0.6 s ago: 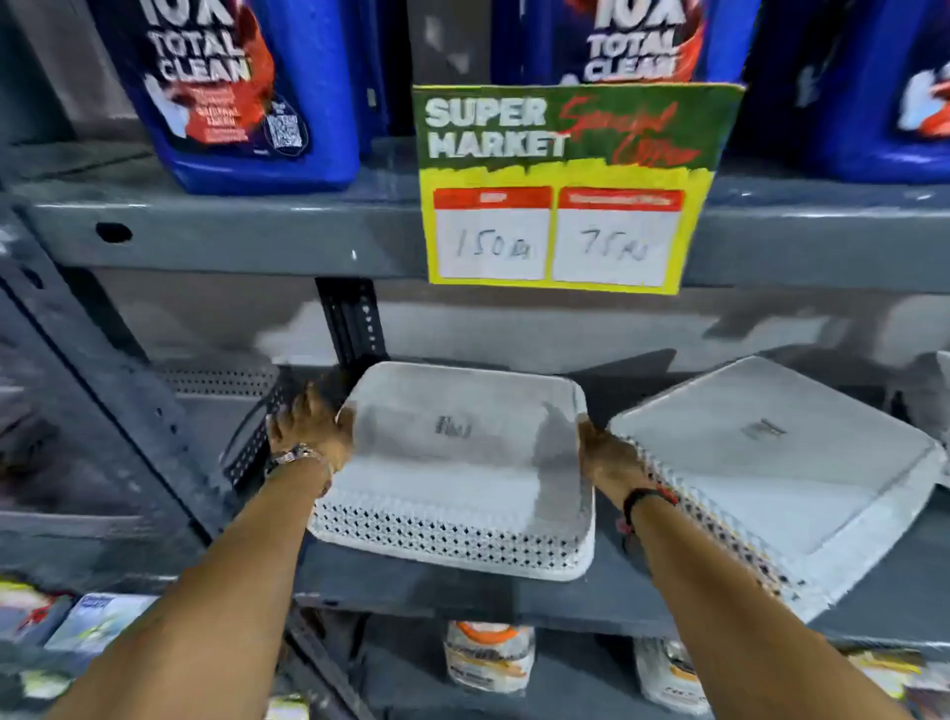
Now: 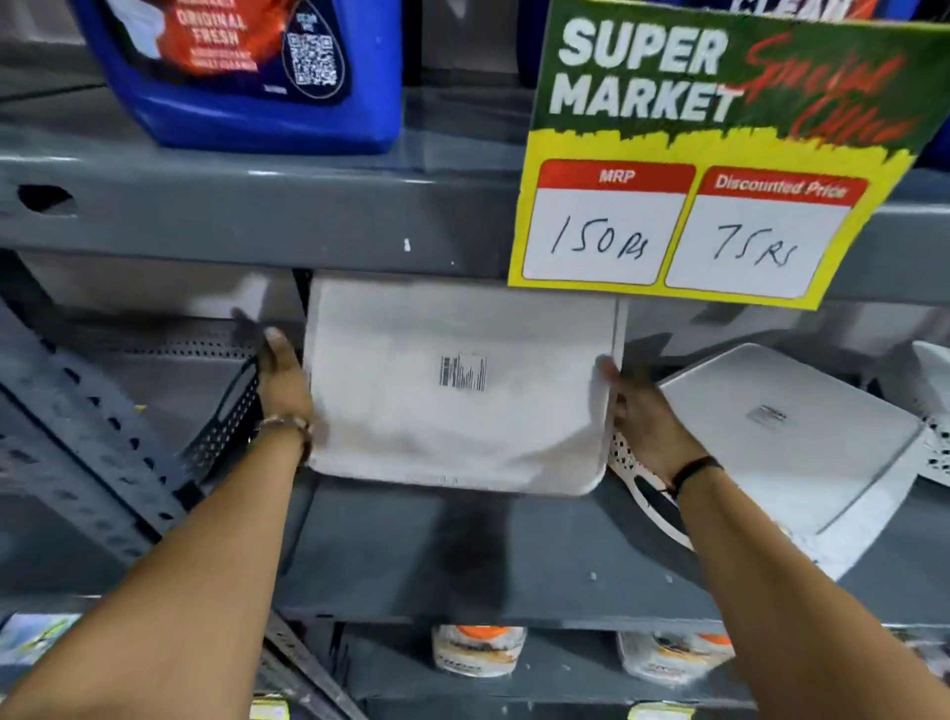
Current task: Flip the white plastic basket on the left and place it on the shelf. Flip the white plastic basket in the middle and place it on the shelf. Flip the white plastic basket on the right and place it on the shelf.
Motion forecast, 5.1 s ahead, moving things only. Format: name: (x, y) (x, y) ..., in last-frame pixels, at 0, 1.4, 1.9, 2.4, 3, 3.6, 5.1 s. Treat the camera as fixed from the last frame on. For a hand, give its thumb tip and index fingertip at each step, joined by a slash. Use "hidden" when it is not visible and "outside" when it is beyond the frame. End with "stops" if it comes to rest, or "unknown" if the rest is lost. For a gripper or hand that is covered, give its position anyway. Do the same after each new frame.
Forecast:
white perforated plastic basket: (460, 383) (406, 469) stops
white perforated plastic basket: (779, 450) (752, 469) (767, 467) (856, 390) (809, 474) (804, 482) (823, 482)
white perforated plastic basket: (934, 413) (934, 413) (934, 413) (934, 413) (934, 413) (934, 413) (949, 438)
left hand: (279, 303)/(282, 317) (609, 377)/(623, 397) (683, 417)/(646, 468) (675, 303)/(675, 313) (662, 471)/(674, 469) (730, 397)/(696, 378) outside/(949, 420)
right hand: (606, 359)/(583, 373) (809, 378)/(816, 409) (842, 383)/(832, 385) outside outside outside outside

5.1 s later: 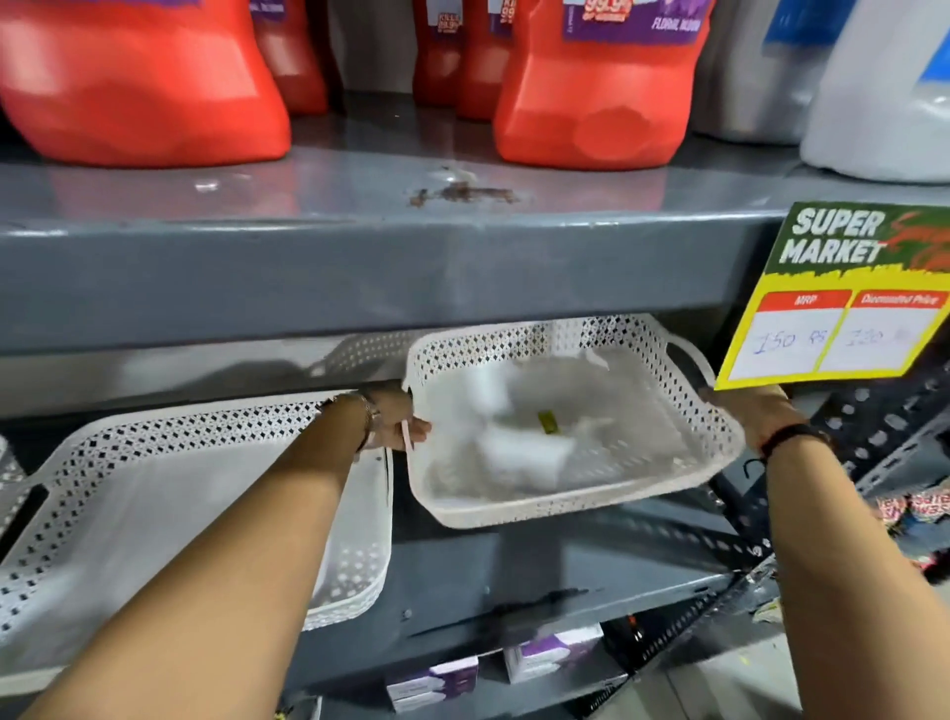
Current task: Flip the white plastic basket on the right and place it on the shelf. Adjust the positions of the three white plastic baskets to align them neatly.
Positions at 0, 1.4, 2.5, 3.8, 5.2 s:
white perforated plastic basket: (186, 534) (202, 528) (202, 492) (181, 564) (182, 563)
white perforated plastic basket: (561, 420) (591, 462) stops
left hand: (410, 416)/(424, 422) (19, 524)/outside (20, 487)/(31, 438) outside outside
right hand: (699, 384)/(710, 386) (373, 455)/(403, 419) (385, 441)/(384, 396) (399, 494)/(392, 435) (400, 495)/(391, 434)

